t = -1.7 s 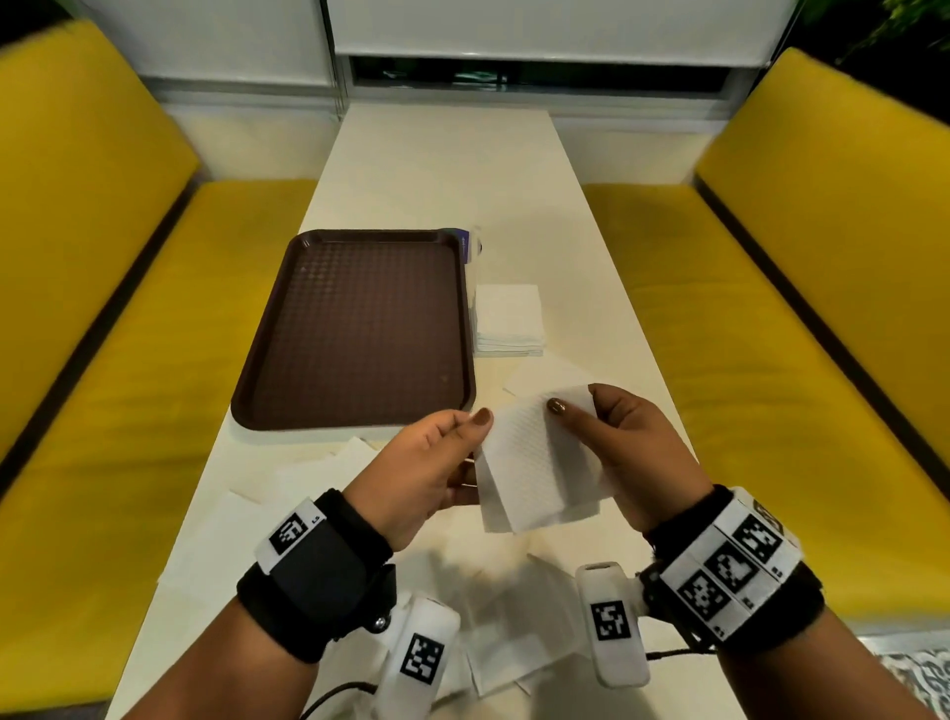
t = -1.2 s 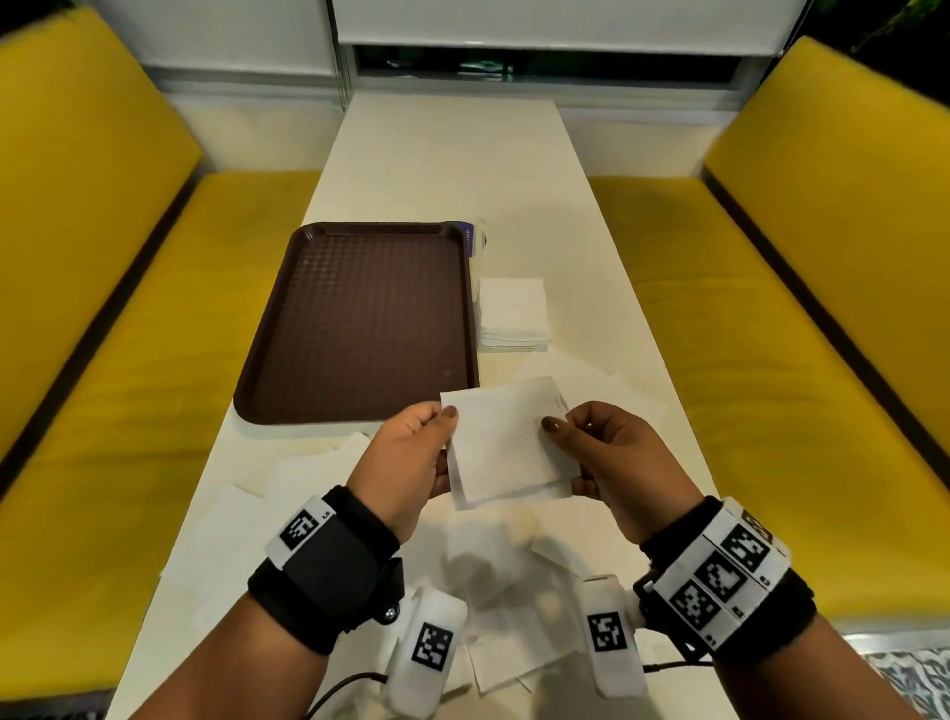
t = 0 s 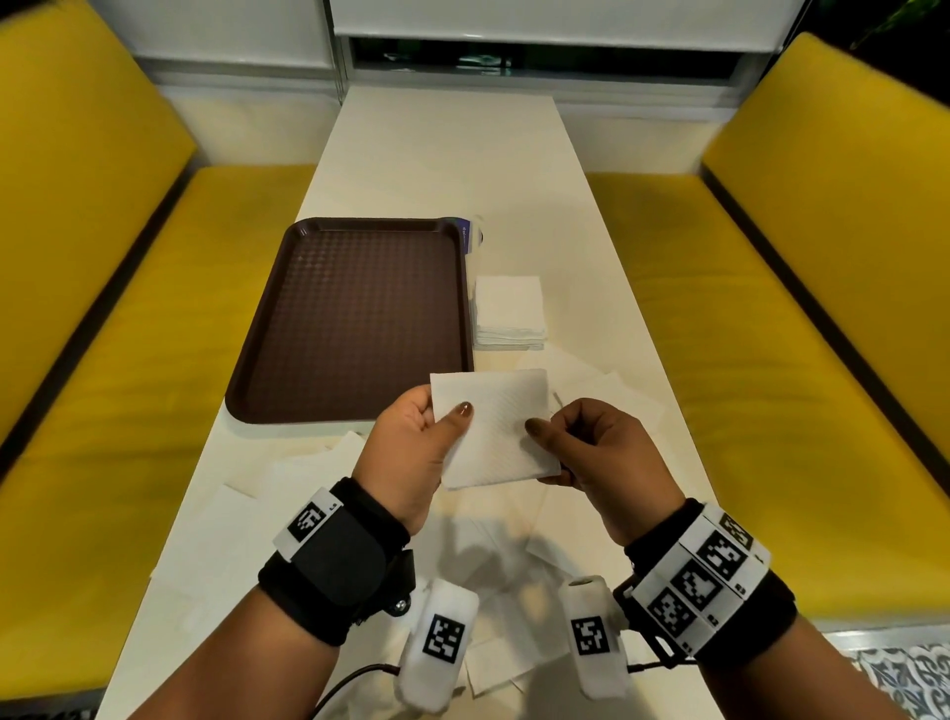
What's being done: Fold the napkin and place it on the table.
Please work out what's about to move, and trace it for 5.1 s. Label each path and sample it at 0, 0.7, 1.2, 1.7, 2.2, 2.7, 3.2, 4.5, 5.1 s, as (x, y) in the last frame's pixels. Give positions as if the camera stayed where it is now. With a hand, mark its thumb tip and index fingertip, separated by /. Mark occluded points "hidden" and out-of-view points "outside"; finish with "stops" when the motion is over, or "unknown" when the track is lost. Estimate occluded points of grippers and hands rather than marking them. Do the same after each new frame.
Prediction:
white paper napkin: (494, 428) (514, 475) (525, 466) (537, 418) (529, 347) (510, 292) (510, 300) stops
white paper napkin: hidden hidden hidden hidden hidden hidden hidden (604, 498) (576, 474)
left hand: (466, 404)/(470, 390) (495, 417)/(498, 408) (511, 401)/(515, 404) (492, 360)/(506, 365) (461, 323)/(467, 320) (435, 333)/(442, 332) (445, 342)/(450, 342) (582, 477)/(567, 470) (541, 421)/(525, 383)
right hand: (531, 422)/(549, 440) (525, 419)/(524, 424) (526, 406)/(523, 412) (579, 378)/(575, 381) (562, 355)/(559, 360) (536, 297)/(542, 299) (544, 295)/(562, 298) (625, 496)/(639, 503) (610, 444)/(618, 410)

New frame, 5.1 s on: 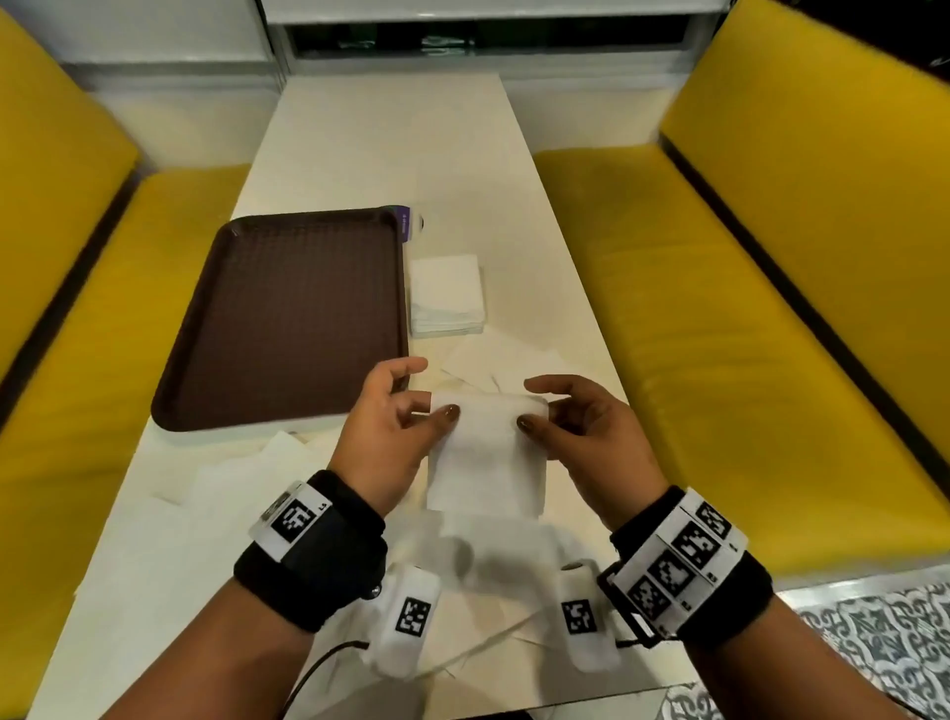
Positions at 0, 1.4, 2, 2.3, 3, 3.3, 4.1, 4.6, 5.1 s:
white paper napkin: (487, 454) (415, 429) (428, 441) (421, 437) (418, 411) (423, 378) (430, 312) (444, 271) (442, 288)
left hand: (453, 404)/(432, 367) (366, 393)/(392, 388) (389, 396)/(404, 392) (391, 392)/(394, 389) (390, 351)/(397, 358) (375, 334)/(396, 332) (398, 324)/(391, 307) (372, 314)/(357, 301) (371, 322)/(362, 309)
right hand: (523, 421)/(527, 387) (457, 406)/(467, 425) (436, 395)/(439, 393) (433, 382)/(434, 388) (425, 360)/(427, 366) (459, 334)/(453, 331) (463, 324)/(463, 327) (473, 282)/(478, 281) (432, 258)/(451, 223)

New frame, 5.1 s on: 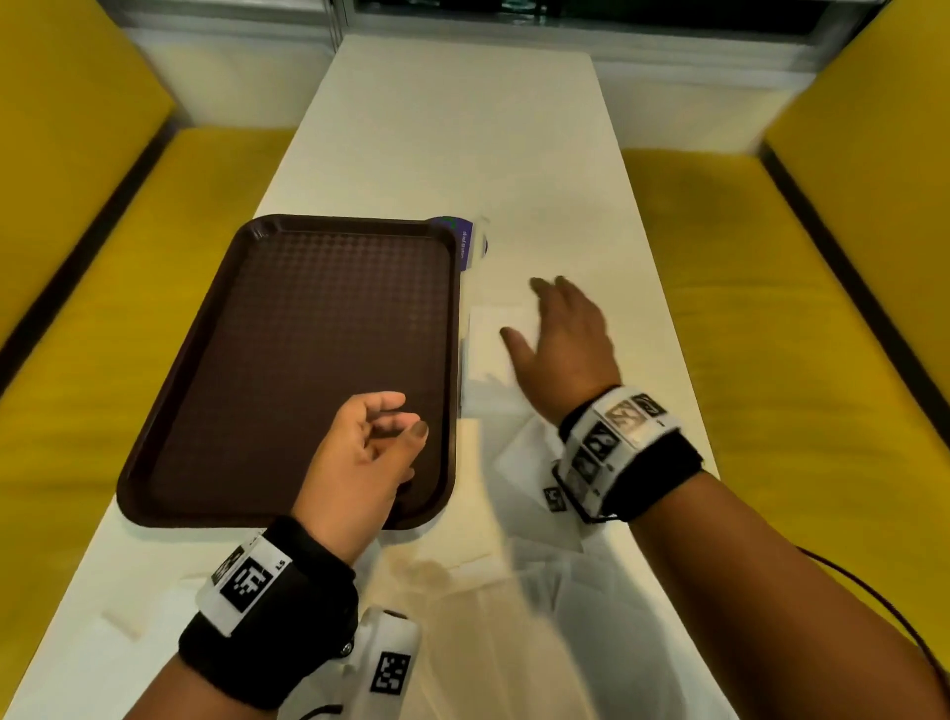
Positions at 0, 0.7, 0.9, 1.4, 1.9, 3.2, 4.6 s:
white paper napkin: hidden hidden hidden hidden (509, 710) outside outside
left hand: (415, 419)/(404, 395) (407, 440)/(401, 417) (422, 452)/(421, 438) (478, 601)/(474, 595) outside/(457, 681) (521, 699)/outside outside/(437, 675)
right hand: (505, 325)/(535, 275) (470, 369)/(484, 326) (473, 352)/(495, 306) (589, 581)/(596, 566) outside/(590, 711) outside outside/(565, 708)

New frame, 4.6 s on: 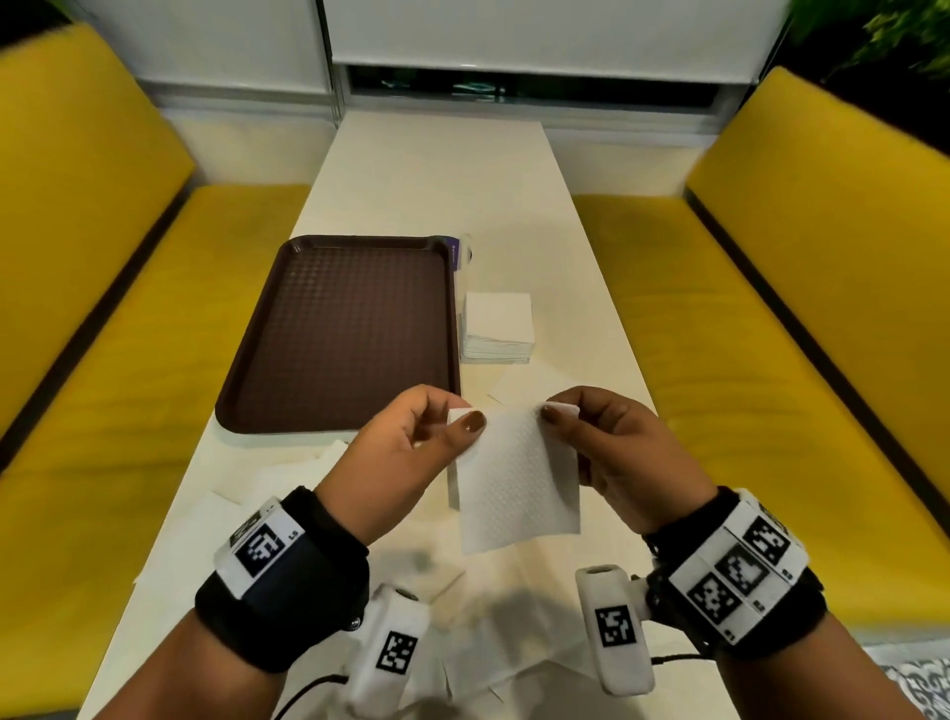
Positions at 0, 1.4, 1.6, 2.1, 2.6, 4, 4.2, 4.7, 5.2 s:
white paper napkin: (515, 475) (524, 495) (535, 484) (567, 442) (583, 344) (567, 331) stops
white paper napkin: hidden hidden hidden hidden hidden (586, 441) (586, 441) (587, 441) (620, 404)
left hand: (482, 414)/(470, 416) (508, 429)/(509, 432) (518, 423)/(520, 424) (530, 386)/(541, 390) (513, 341)/(513, 333) (565, 491)/(553, 466) (565, 512)/(553, 473) stops
right hand: (551, 413)/(538, 424) (530, 436)/(528, 439) (552, 433)/(551, 435) (603, 430)/(605, 436) (614, 353)/(619, 351) (630, 459)/(646, 452) (625, 463)/(645, 464) (616, 446)/(628, 460) (652, 403)/(643, 413)

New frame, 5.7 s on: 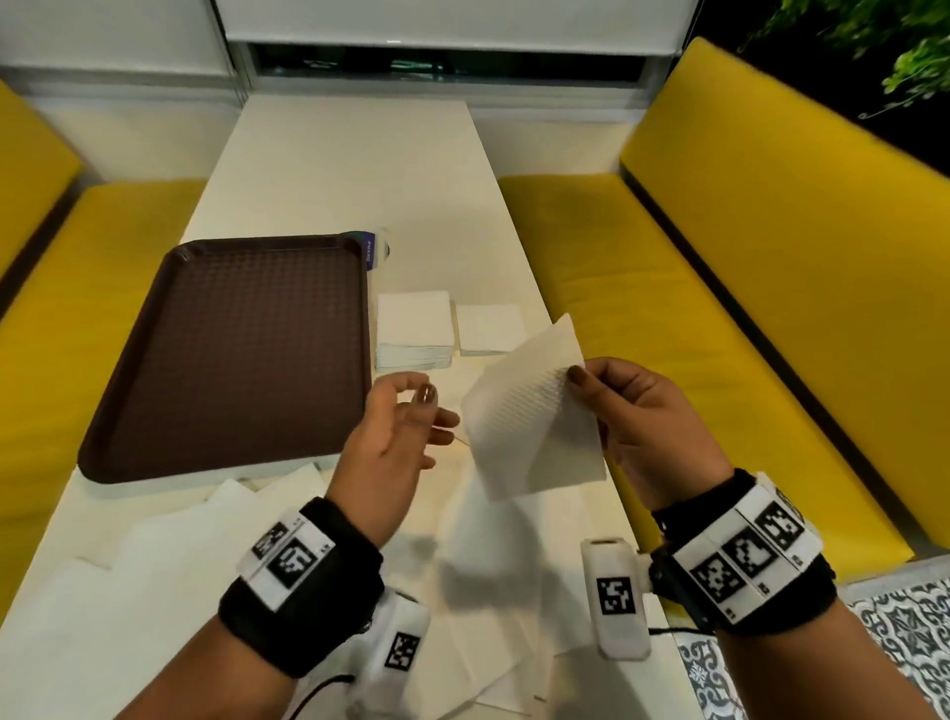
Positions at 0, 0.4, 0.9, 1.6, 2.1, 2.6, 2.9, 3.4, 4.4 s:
white paper napkin: (534, 414) (446, 449) (413, 482) (392, 456) (389, 450) (392, 443) (399, 444) (422, 463) (401, 477)
left hand: (433, 388)/(431, 382) (400, 435)/(393, 399) (343, 430)/(366, 435) (336, 434)/(358, 415) (329, 422)/(352, 408) (357, 428)/(364, 397) (386, 453)/(384, 411) (413, 478)/(401, 423) (366, 443)/(351, 418)
right hand: (573, 373)/(557, 389) (474, 422)/(482, 362) (435, 408)/(436, 433) (437, 450)/(447, 465) (429, 468)/(438, 479) (434, 450)/(453, 430) (439, 456)/(452, 422) (444, 406)/(441, 415) (446, 465)/(449, 459)

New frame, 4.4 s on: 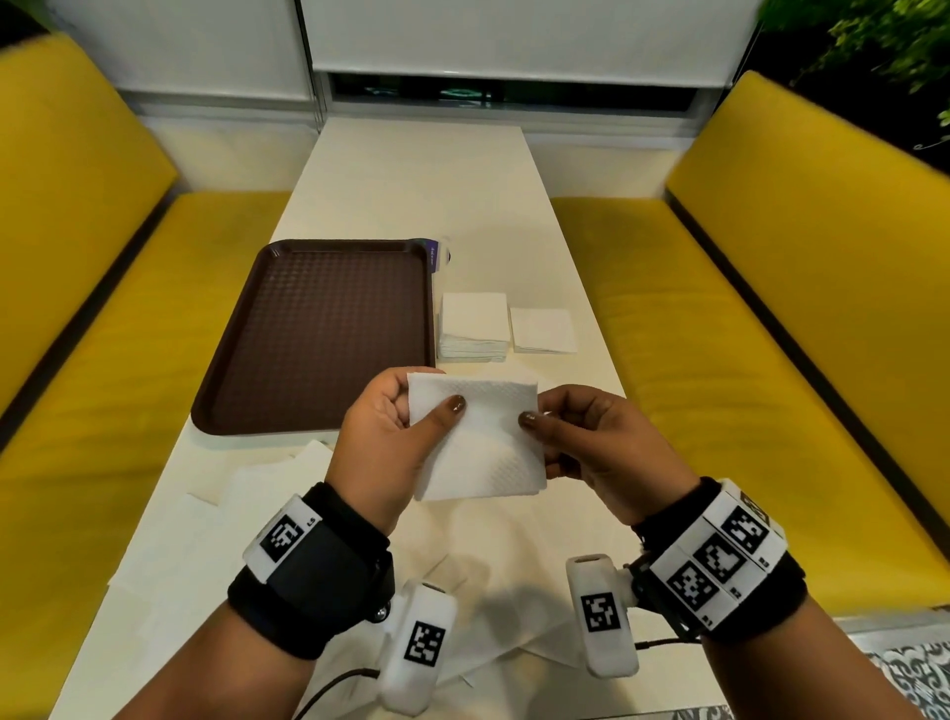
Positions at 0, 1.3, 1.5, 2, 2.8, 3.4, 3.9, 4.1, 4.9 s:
white paper napkin: (477, 436) (505, 464) (504, 459) (503, 459) (486, 443) (504, 439) (530, 394) (513, 372) (545, 312)
left hand: (455, 399)/(443, 378) (480, 430)/(477, 388) (486, 423)/(476, 380) (492, 410)/(490, 395) (484, 392)/(476, 398) (487, 384)/(489, 385) (504, 388)/(507, 382) (486, 373)/(490, 369) (459, 365)/(463, 361)
right hand: (525, 418)/(523, 419) (561, 398)/(550, 401) (557, 375)/(539, 392) (524, 403)/(520, 407) (533, 391)/(528, 393) (535, 388)/(526, 392) (568, 354)/(559, 357) (558, 365)/(548, 368) (571, 325)/(575, 326)

